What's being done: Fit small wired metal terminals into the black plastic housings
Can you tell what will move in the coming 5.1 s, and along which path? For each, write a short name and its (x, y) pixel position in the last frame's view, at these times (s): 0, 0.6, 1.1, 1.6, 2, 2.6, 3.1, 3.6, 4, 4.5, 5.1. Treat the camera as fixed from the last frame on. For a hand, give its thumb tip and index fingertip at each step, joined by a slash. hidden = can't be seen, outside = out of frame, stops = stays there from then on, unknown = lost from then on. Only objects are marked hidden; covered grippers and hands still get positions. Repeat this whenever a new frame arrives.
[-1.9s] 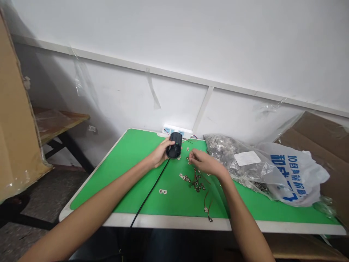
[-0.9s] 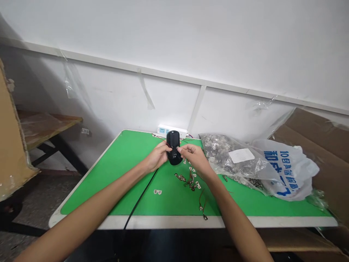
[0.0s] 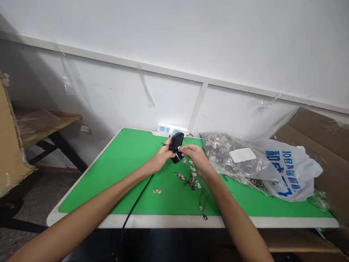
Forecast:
red wire with metal terminal: (176, 150) hidden hidden hidden hidden hidden hidden hidden hidden (177, 166) (174, 167)
left hand: (176, 154)/(181, 136) (182, 161)/(186, 142) (181, 161)/(184, 140) (182, 161)/(184, 142) (183, 161)/(184, 142) (183, 159)/(181, 140) (182, 159)/(182, 142) (182, 158)/(181, 141) (181, 158)/(181, 140) (179, 158)/(175, 144) (181, 158)/(173, 145)

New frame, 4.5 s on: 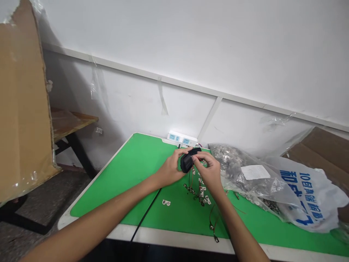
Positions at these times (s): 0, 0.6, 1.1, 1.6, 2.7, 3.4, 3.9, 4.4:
red wire with metal terminal: (190, 177) (188, 179) (192, 177) (208, 177) (201, 180) (200, 180) (198, 179) (191, 156)
left hand: (191, 169)/(188, 154) (194, 170)/(187, 155) (193, 170)/(188, 156) (195, 171)/(197, 149) (193, 172)/(198, 150) (192, 172)/(197, 152) (191, 172)/(196, 153) (182, 154)/(187, 143)

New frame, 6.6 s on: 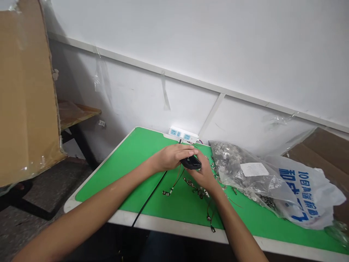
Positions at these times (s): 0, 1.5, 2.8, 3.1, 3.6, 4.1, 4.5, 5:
black plastic housing: (191, 162) (206, 150) (183, 136) (181, 134) (180, 131) (185, 134) (179, 135) (181, 136)
red wire with metal terminal: (177, 180) (184, 156) hidden hidden hidden hidden hidden hidden
small metal terminal: hidden hidden (206, 181) (200, 156) (184, 147) (186, 149) (184, 148) hidden
left hand: (185, 158)/(196, 154) (180, 140)/(178, 148) (186, 149)/(186, 143) (184, 147)/(185, 141) (186, 149)/(185, 137) (187, 154)/(189, 141) (186, 152)/(184, 141) (184, 154)/(183, 142)
right hand: (185, 164)/(186, 151) (210, 155)/(206, 147) (208, 182)/(205, 184) (200, 154)/(199, 155) (185, 146)/(186, 145) (186, 147)/(189, 148) (184, 147)/(189, 148) (180, 150)/(186, 151)

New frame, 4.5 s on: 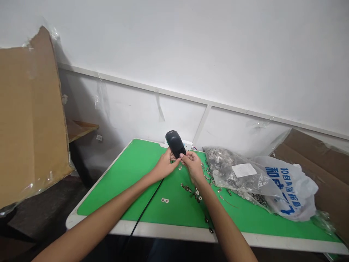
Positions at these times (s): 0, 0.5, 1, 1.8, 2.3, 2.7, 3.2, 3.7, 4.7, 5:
black plastic housing: (176, 144) (177, 144) (179, 147) (181, 146) (180, 146) (180, 144) (175, 146) (169, 166) (167, 178) (166, 178)
small metal terminal: (181, 156) hidden hidden hidden hidden hidden hidden (183, 155) (185, 162) (185, 162)
left hand: (183, 159)/(180, 149) (181, 162)/(179, 150) (180, 162)/(178, 153) (180, 162)/(178, 155) (180, 163)/(179, 153) (185, 161)/(188, 153) (187, 163)/(185, 151) (185, 164)/(182, 151) (185, 173)/(181, 164) (184, 174)/(181, 165)
right hand: (180, 154)/(185, 156) (177, 157)/(183, 158) (176, 160)/(180, 160) (175, 160)/(180, 162) (176, 159)/(181, 162) (182, 154)/(185, 155) (185, 153)/(185, 154) (188, 158)/(184, 159) (186, 164)/(181, 168) (185, 164)/(180, 168)

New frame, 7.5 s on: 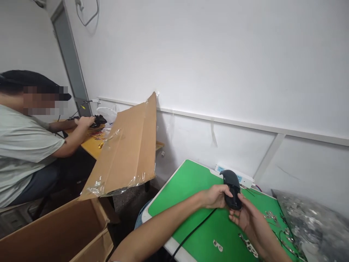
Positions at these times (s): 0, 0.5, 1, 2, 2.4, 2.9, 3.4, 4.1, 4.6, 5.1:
black plastic housing: (232, 188) (240, 185) (243, 187) (242, 186) (243, 180) (242, 180) (243, 180) (246, 186) stops
left hand: (229, 197)/(240, 200) (240, 193)/(240, 194) (236, 192)/(239, 190) (240, 198)/(238, 186) (237, 188)/(238, 182) (235, 191)/(233, 181) (236, 194)/(233, 181) (239, 201)/(234, 185) (241, 204)/(233, 186) (243, 204)/(238, 187)
right hand: (235, 193)/(231, 196) (240, 191)/(238, 195) (233, 200)/(234, 205) (233, 199)/(233, 201) (235, 203)/(233, 194) (237, 205)/(235, 197) (237, 205)/(235, 196) (237, 207)/(240, 209) (238, 205)/(236, 202) (239, 204)/(234, 196)

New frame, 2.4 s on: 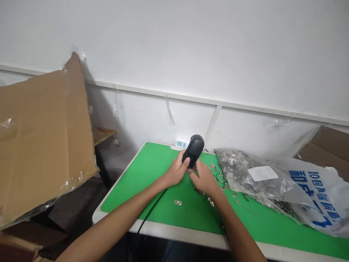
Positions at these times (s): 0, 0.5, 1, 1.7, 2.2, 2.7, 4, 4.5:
left hand: (189, 157)/(190, 153) (188, 161)/(187, 153) (188, 162)/(187, 153) (191, 167)/(188, 156) stops
right hand: (188, 170)/(187, 163) (189, 171)/(188, 165) (190, 170)/(189, 164) (190, 172)/(193, 172) (191, 170)/(190, 168) (192, 169)/(188, 164) (192, 168)/(190, 163) (193, 168)/(191, 162)

